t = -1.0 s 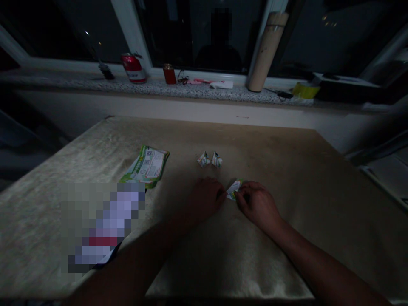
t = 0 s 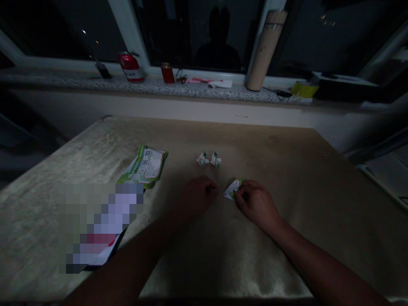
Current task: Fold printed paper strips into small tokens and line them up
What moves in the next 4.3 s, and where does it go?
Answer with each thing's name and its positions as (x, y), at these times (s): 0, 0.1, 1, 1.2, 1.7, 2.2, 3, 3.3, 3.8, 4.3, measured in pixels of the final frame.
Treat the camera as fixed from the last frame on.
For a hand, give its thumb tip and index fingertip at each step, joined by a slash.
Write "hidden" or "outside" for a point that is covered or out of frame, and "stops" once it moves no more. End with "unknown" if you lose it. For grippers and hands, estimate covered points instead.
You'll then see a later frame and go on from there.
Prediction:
left hand: (216, 189)/(215, 192) (219, 192)/(218, 195) (224, 205)/(224, 203) (225, 206)/(224, 203) (226, 205)/(228, 198) (224, 206)/(225, 200) (228, 210)/(233, 195) (223, 209)/(226, 200) (222, 209)/(226, 202) (223, 211)/(229, 201)

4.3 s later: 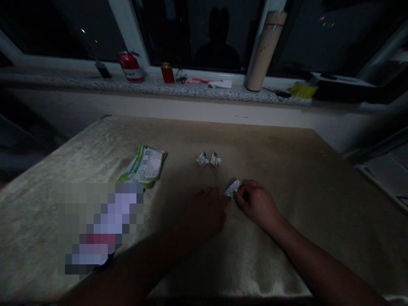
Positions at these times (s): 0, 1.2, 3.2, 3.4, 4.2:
green and white printed paper piece: (233, 189) (234, 190) (234, 200) stops
left hand: (222, 211)/(229, 201) (221, 209)/(227, 199) (224, 191)/(225, 187) (224, 191)/(224, 187) (231, 196)/(232, 196)
right hand: (236, 194)/(239, 199) (235, 197)/(240, 198) (242, 192)/(243, 191) (242, 193)/(242, 191) (242, 197)/(240, 195)

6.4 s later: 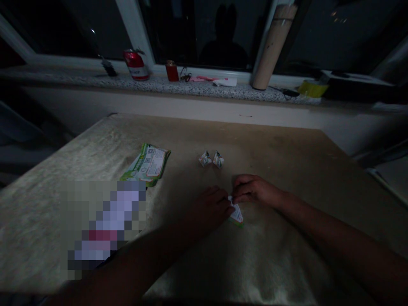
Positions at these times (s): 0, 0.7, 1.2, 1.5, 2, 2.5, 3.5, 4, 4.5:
left hand: (234, 210)/(230, 209) (238, 220)/(232, 208) (238, 220)/(231, 208) (237, 219)/(232, 208) (238, 221)/(231, 208) (237, 221)/(231, 207) (227, 205)/(228, 206) (238, 220)/(233, 205) (232, 224)/(230, 201)
right hand: (234, 204)/(233, 202) (235, 203)/(234, 201) (242, 220)/(234, 200) (235, 202)/(236, 201) (232, 200)/(235, 199) (241, 220)/(234, 198) (238, 204)/(236, 202) (236, 201)/(235, 200) (235, 218)/(234, 201)

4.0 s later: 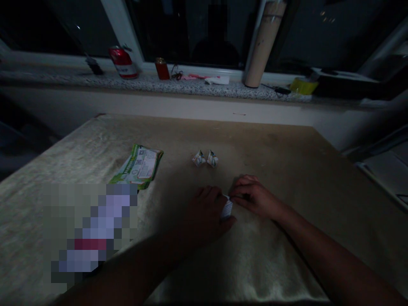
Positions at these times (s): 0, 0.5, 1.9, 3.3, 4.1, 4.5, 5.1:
green and white printed paper piece: (226, 207) (225, 208) (225, 199) (227, 203) stops
left hand: (233, 220)/(228, 204) (228, 223)/(225, 200) (224, 210)/(225, 211) (232, 217)/(228, 202) (235, 223)/(228, 202) stops
right hand: (232, 201)/(230, 200) (230, 218)/(229, 200) (234, 204)/(229, 199) (228, 193)/(230, 194) (230, 200)/(233, 192) (231, 207)/(233, 196) (233, 213)/(232, 196)

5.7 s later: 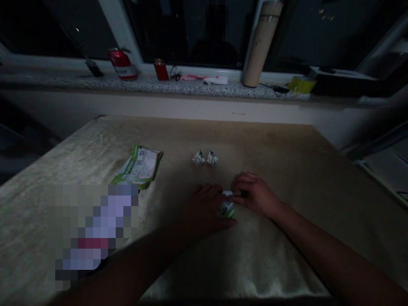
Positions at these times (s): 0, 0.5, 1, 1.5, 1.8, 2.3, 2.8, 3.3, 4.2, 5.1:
left hand: (235, 225)/(228, 200) (234, 232)/(229, 199) (227, 212)/(219, 201) (226, 214)/(225, 198) (225, 210)/(226, 199) (221, 204)/(223, 203) (220, 205)/(219, 205) (219, 198)/(218, 200) (220, 197)/(217, 197) (210, 201)/(204, 202)
right hand: (229, 201)/(233, 194) (235, 223)/(230, 197) (233, 222)/(226, 200) (235, 212)/(228, 201) (235, 210)/(228, 202) (239, 207)/(232, 206) (236, 205)/(235, 205) (233, 198)/(234, 199) (224, 200)/(233, 198) (240, 198)/(246, 198)

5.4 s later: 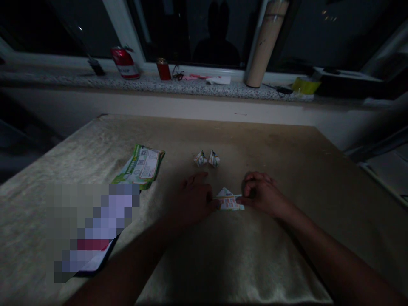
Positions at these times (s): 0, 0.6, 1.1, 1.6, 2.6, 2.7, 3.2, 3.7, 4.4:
green and white printed paper piece: (229, 201) (228, 200) (227, 202) (231, 191) (234, 194) (234, 194) (227, 188) (236, 196) (230, 199)
left hand: (217, 202)/(210, 200) (214, 202)/(205, 198) (211, 201)/(210, 198) (221, 193)/(225, 189) (224, 197)/(226, 197) (224, 197)/(227, 197) (220, 195)/(220, 189) (218, 199)/(227, 184) (224, 207)/(223, 208)
right hand: (240, 200)/(246, 198) (238, 201)/(244, 197) (238, 199)/(242, 201) (241, 191)/(242, 193) (237, 193)/(234, 191) (238, 193)/(234, 191) (239, 189)/(239, 187) (241, 184)/(237, 182) (235, 211)/(233, 206)

